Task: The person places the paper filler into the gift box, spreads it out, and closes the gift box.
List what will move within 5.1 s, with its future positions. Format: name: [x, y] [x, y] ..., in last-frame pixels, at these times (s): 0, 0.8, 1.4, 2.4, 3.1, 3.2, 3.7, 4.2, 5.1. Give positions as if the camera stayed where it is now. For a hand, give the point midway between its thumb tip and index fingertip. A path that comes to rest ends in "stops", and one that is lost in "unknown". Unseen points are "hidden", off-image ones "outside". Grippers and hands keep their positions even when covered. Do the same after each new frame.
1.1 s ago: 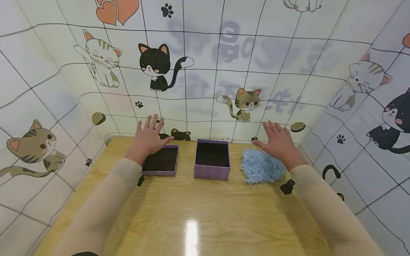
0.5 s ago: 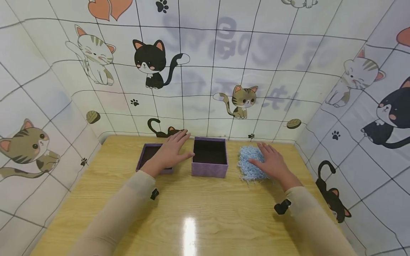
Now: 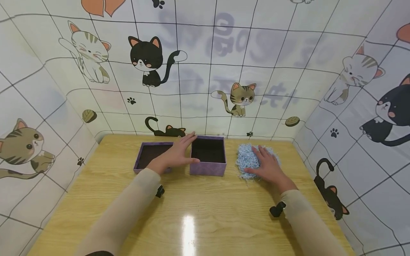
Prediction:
light blue shredded paper filler: [252, 161] [251, 159] [250, 155] [231, 141] [214, 140] [212, 140] [207, 146] [204, 151] [206, 152]
right hand: [251, 158] [253, 160] [259, 154] [237, 139] [220, 137] [218, 137] [214, 144] [207, 146] [208, 144]

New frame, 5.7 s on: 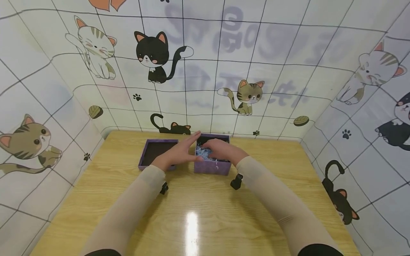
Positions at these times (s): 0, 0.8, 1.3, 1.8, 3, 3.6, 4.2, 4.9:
right hand: [207, 153] [210, 145] [210, 146] [207, 151] [217, 158] [222, 157] [209, 150] [207, 149]

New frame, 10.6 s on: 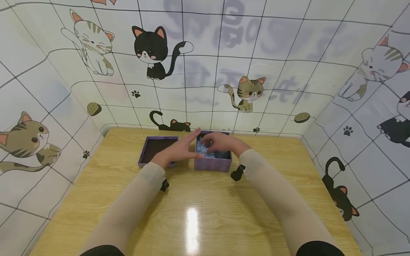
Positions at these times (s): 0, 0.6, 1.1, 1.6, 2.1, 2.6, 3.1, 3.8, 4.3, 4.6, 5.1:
light blue shredded paper filler: [208, 151] [219, 149] stops
purple gift box lid with bow: [157, 151] [157, 151] [157, 151] [159, 152] [159, 149] [160, 138] [164, 132] [191, 134] [207, 139] [213, 140] [215, 142]
left hand: [205, 142] [198, 138] [162, 144] [149, 153] [149, 152] [148, 143] [153, 138] [179, 139] [192, 143] [198, 145] [199, 146]
right hand: [205, 148] [205, 140] [173, 151] [170, 155] [171, 152] [170, 142] [177, 136] [206, 138] [222, 142] [229, 144] [234, 149]

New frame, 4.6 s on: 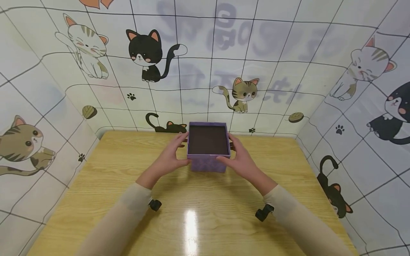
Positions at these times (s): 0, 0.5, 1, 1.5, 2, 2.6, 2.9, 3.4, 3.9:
purple gift box lid with bow: [208, 141] [210, 142] [212, 144] [215, 147] [214, 145] [213, 138] stops
left hand: [193, 146] [195, 147] [196, 148] [196, 146] [195, 144] [194, 140] [194, 138] [196, 138] [200, 143]
right hand: [224, 145] [229, 149] [234, 147] [236, 147] [235, 145] [232, 146] [233, 141] [232, 140] [228, 144]

